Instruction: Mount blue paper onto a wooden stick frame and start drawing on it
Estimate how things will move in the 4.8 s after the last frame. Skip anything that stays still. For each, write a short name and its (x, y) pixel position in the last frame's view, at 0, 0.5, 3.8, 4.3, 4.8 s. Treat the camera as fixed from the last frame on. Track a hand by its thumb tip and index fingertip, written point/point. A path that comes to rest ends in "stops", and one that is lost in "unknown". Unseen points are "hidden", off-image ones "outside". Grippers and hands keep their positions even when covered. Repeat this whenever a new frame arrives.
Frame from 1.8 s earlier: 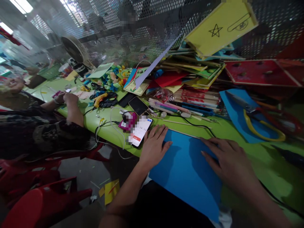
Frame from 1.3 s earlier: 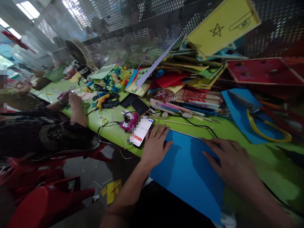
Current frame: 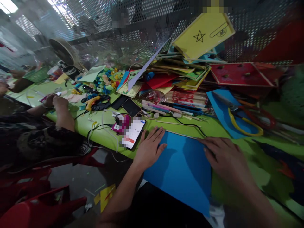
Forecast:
left hand: (166, 144)/(166, 130) (160, 138)/(159, 128) unknown

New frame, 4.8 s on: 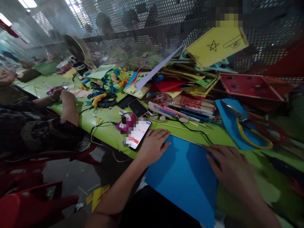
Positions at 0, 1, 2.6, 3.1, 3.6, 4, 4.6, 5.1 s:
blue paper sheet with stick edge: (183, 174) (182, 175) (185, 174) (185, 175) (187, 176) (186, 172) (187, 172) (194, 167)
left hand: (170, 142)/(172, 133) (171, 145)/(174, 135) (170, 143)/(171, 132) (173, 147)/(174, 135) (176, 152)/(177, 138) (171, 144)/(173, 137) (159, 157)/(159, 147) (166, 163)/(168, 157)

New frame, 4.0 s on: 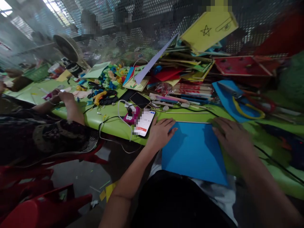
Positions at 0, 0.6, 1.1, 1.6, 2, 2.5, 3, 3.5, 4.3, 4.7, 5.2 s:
blue paper sheet with stick edge: (192, 149) (194, 148) (199, 143) (198, 142) (196, 141) (196, 142) (195, 142) (196, 143) (190, 155) (187, 150) (186, 150)
left hand: (176, 127)/(177, 121) (167, 139)/(166, 132) (174, 142)/(175, 138) (179, 132)/(179, 123) (179, 132)/(179, 124) (178, 133)/(179, 124) (175, 140)/(177, 129) (169, 139)/(173, 131) (169, 128)/(176, 121) (173, 123)/(179, 115) (165, 128)/(168, 123)
right hand: (214, 126)/(213, 119) (215, 136)/(211, 128) (204, 146)/(199, 134) (199, 114)/(194, 112) (194, 110)/(188, 112) (196, 109)/(192, 111) (186, 127)/(182, 120) (197, 132)/(199, 122) (212, 151)/(212, 136) (207, 160)/(204, 146) (203, 139)/(200, 124)

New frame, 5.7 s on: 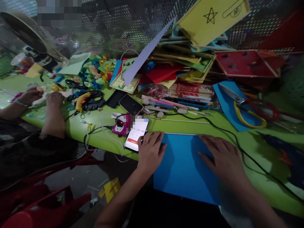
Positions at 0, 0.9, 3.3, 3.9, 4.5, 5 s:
blue paper sheet with stick edge: (184, 166) (183, 166) (189, 163) (189, 162) (190, 168) (191, 168)
left hand: (164, 142)/(164, 133) (163, 151)/(167, 142) (188, 164)/(189, 150) (188, 162)/(189, 151) (187, 163)/(186, 152) (183, 161)/(187, 148)
right hand: (200, 150)/(197, 135) (187, 149)/(182, 134) (217, 148)/(206, 137) (197, 146)/(190, 135) (182, 146)/(176, 133) (167, 146)/(161, 132)

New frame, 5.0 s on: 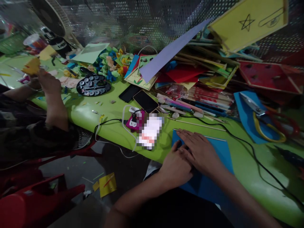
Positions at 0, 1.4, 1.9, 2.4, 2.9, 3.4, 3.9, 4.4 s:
blue paper sheet with stick edge: (205, 172) (203, 163) (203, 163) (202, 165) (203, 167) (201, 168) stops
right hand: (181, 147)/(175, 132) (223, 166)/(212, 150) (230, 154)/(222, 142) (222, 151)/(218, 139) (208, 151)/(203, 134) (197, 148)/(191, 133) (184, 148)/(179, 132) (176, 147)/(172, 130)

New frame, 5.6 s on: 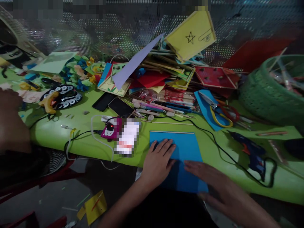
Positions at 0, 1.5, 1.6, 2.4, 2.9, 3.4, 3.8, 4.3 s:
blue paper sheet with stick edge: (178, 158) (182, 163) (184, 163) (186, 165) (181, 165) (180, 163) (178, 163) (178, 160)
thin wooden stick: (172, 123) (187, 128) (187, 131) (199, 142) (184, 135) (181, 133) (180, 133) (190, 135)
left hand: (175, 158)/(176, 146) (173, 161)/(173, 147) (173, 162)/(173, 147) (180, 140)/(181, 142) (169, 128)/(172, 127) (162, 126)/(165, 125) stops
right hand: (196, 194)/(183, 171) (211, 144)/(205, 141) (210, 146)/(204, 143) (218, 141)/(207, 133) (199, 143)/(194, 143) (197, 139)/(192, 139) (194, 137)/(190, 138) (220, 142)/(213, 142)

